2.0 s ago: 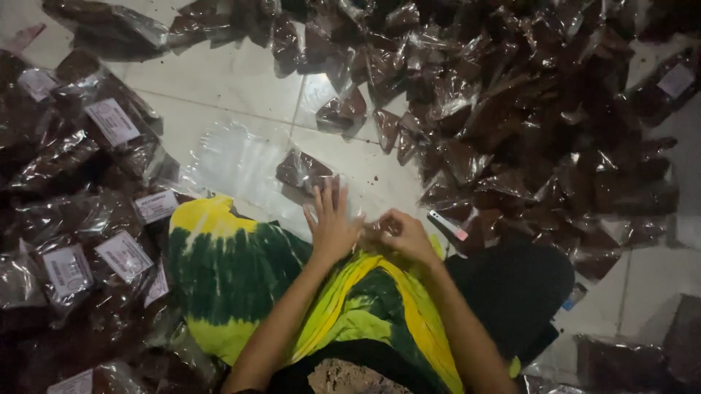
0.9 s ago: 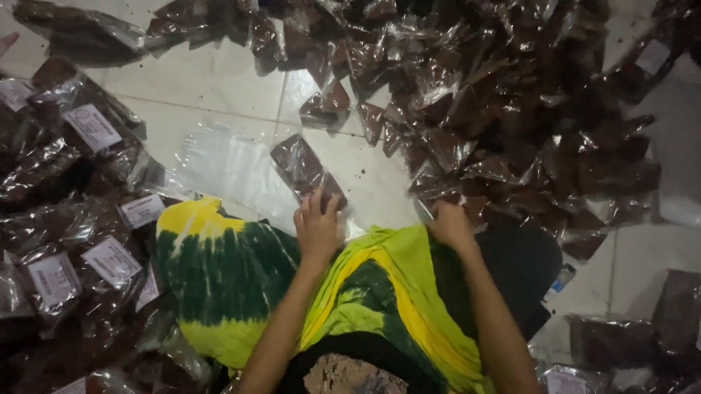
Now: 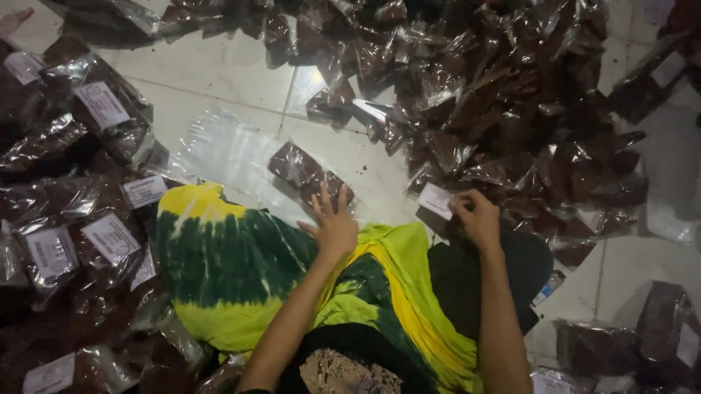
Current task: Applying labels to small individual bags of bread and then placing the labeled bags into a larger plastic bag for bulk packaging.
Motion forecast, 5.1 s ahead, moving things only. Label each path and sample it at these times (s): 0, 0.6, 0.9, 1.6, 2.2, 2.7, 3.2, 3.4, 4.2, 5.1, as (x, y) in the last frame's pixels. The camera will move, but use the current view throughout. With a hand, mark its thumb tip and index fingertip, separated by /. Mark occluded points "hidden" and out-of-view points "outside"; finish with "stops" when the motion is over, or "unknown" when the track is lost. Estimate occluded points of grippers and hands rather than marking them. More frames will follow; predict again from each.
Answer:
large clear plastic bag of bread: (310, 182) (308, 173) (304, 167) (284, 159) (284, 159) (296, 167) (307, 180) (308, 183) (331, 203) (390, 262)
white paper label: (436, 200) (350, 201) (343, 191) (322, 160) (322, 160) (315, 179) (328, 185) (329, 189) (342, 206) hidden
small wrapped brown bread: (332, 103) (332, 103) (332, 103) (330, 102) (351, 188) hidden hidden hidden hidden hidden
small wrapped brown bread: hidden hidden hidden (442, 153) (366, 200) (368, 224) (352, 228) hidden hidden hidden
left hand: (353, 218)/(344, 185) (363, 219)/(356, 220) (330, 189)/(325, 179) (343, 133)/(337, 117) (351, 195)/(355, 190) (335, 225)/(335, 221) (360, 232)/(353, 232) (367, 237)/(365, 233) (378, 248)/(380, 224) (378, 272)/(378, 251)
right hand: (454, 205)/(457, 197) (370, 210)/(371, 204) (349, 199)/(347, 206) (436, 168)/(445, 141) (355, 223)/(358, 203) (364, 251)/(352, 234) (359, 206)/(355, 205) (363, 230)/(361, 213) (395, 205)/(375, 203) (441, 258)/(463, 234)

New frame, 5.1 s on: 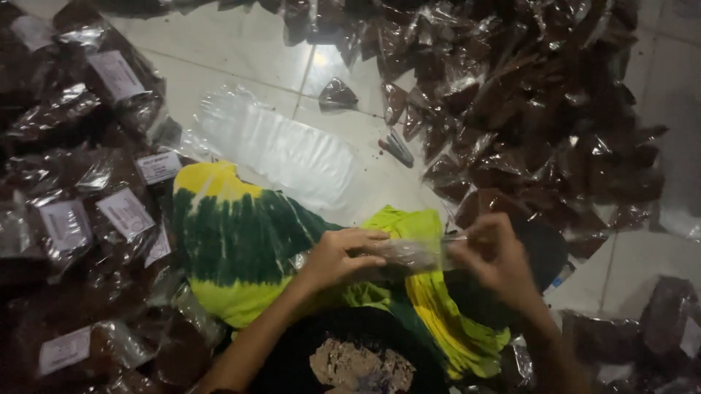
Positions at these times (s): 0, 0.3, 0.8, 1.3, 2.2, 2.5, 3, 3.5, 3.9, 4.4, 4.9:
large clear plastic bag of bread: (394, 255) (399, 258) (394, 243) (387, 219) (382, 223) (382, 221) (388, 210) (383, 213) (391, 212) outside hidden
small stapler: (396, 148) (396, 148) (396, 148) (396, 148) (397, 155) (403, 161) (420, 174) (410, 172) (421, 178) hidden hidden
left hand: (381, 265)/(383, 243) (378, 259)/(378, 254) (404, 241)/(389, 237) (383, 206)/(383, 214) (395, 230)/(387, 213) (383, 209)/(374, 219) (385, 205)/(384, 199) (390, 206)/(386, 201) (396, 206)/(392, 202) outside (351, 221)/(333, 187)
right hand: (447, 253)/(471, 230) (445, 255)/(451, 256) (400, 268)/(396, 233) (393, 218)/(399, 194) (389, 154)/(414, 149) (382, 186)/(393, 189) (463, 146)/(437, 165) (399, 163)/(396, 177) (417, 161)/(404, 181) (426, 202)/(433, 218) (465, 208)/(477, 207)

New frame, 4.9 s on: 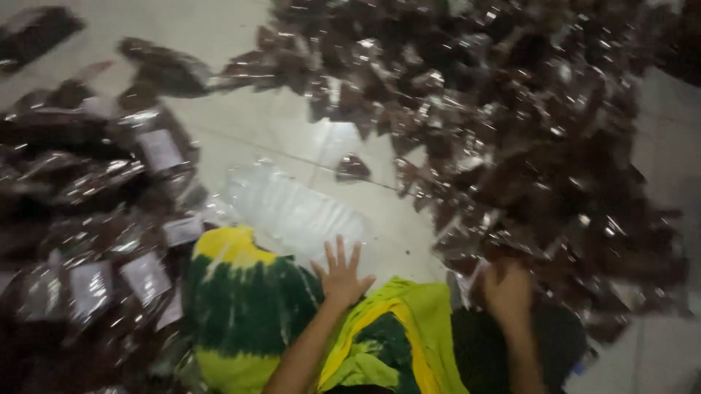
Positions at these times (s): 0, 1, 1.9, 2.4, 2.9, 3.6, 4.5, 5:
large clear plastic bag of bread: (301, 210) (301, 210) (301, 210) (301, 210) (303, 226) (307, 224) (304, 224) (311, 229)
small wrapped brown bread: hidden hidden (382, 237) (391, 276) hidden hidden hidden hidden
small wrapped brown bread: hidden hidden (446, 277) (421, 284) (434, 278) (435, 276) (407, 279) (397, 296)
left hand: (373, 278)/(356, 243) (377, 282)/(358, 251) (397, 252)/(379, 225) (395, 302)/(395, 271) (360, 261)/(351, 261) (345, 246)/(331, 240) (352, 266)/(346, 266) (346, 284)/(342, 278)
right hand: (489, 271)/(501, 269) (415, 193)/(437, 174) (442, 267)/(436, 244) (385, 290)/(404, 254) (403, 271)/(432, 251) (405, 270)/(432, 250) (382, 281)/(402, 250) (381, 303)/(372, 274)

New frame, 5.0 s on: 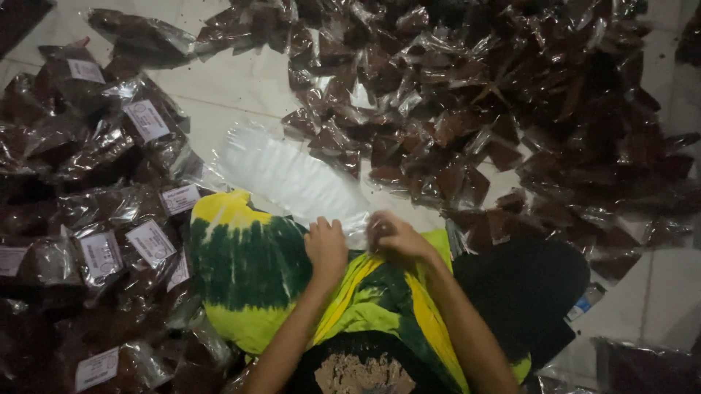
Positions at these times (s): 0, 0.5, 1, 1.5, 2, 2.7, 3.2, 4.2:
large clear plastic bag of bread: (298, 184) (293, 186) (289, 181) (289, 181) (289, 181) (301, 190) (300, 187) (318, 194)
small wrapped brown bread: (378, 233) (348, 214) (344, 222) (344, 222) (344, 222) hidden hidden hidden
small wrapped brown bread: hidden hidden (344, 160) (353, 159) (337, 195) (362, 199) hidden hidden
small wrapped brown bread: hidden hidden (377, 188) (410, 189) (422, 195) (378, 199) (379, 218) hidden
left hand: (340, 236)/(337, 231) (353, 236)/(351, 240) (345, 185)/(356, 163) (359, 175)/(349, 138) (342, 195)/(338, 178) (367, 202)/(360, 186) (362, 211)/(348, 188) (353, 227)/(345, 206)
right hand: (374, 250)/(365, 224) (355, 228)/(358, 229) (380, 201)/(384, 173) (415, 187)/(413, 168) (423, 209)/(423, 194) (371, 207)/(376, 188) (373, 237)/(374, 208) (368, 222)/(366, 215)

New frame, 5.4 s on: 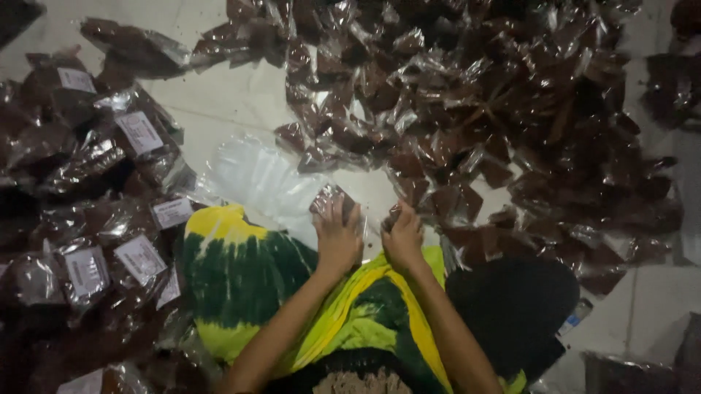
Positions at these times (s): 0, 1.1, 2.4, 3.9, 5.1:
small wrapped brown bread: (393, 218) (359, 244) hidden hidden hidden
small wrapped brown bread: hidden hidden (427, 206) (351, 232) (377, 229)
left hand: (359, 233)/(358, 205) (352, 226)/(347, 208) (350, 205)/(354, 203) (348, 246)/(339, 217) (366, 248)/(339, 214)
right hand: (382, 230)/(400, 203) (354, 242)/(351, 233) (416, 212)/(435, 192) (362, 234)/(360, 221) (366, 248)/(388, 225)

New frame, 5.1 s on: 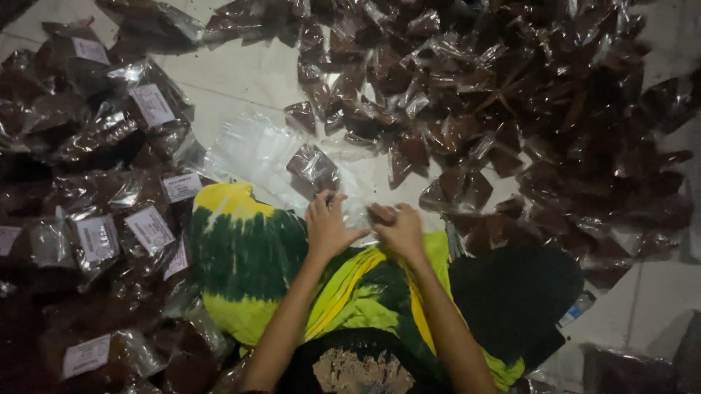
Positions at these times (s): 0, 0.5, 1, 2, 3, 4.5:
large clear plastic bag of bread: (318, 178) (314, 176) (319, 181) (327, 188) (324, 182) (342, 193)
small wrapped brown bread: (381, 213) (371, 215) (400, 206) (404, 228) (364, 214) hidden
left hand: (371, 231)/(344, 196) (372, 194)/(363, 188) (306, 144)/(294, 139) (355, 204)/(348, 179) (359, 229)/(357, 197) (374, 214)/(368, 191)
right hand: (370, 231)/(393, 210) (381, 234)/(356, 226) (396, 222)/(402, 194) (407, 243)/(409, 220) (371, 215)/(364, 204) (500, 175)/(516, 157)

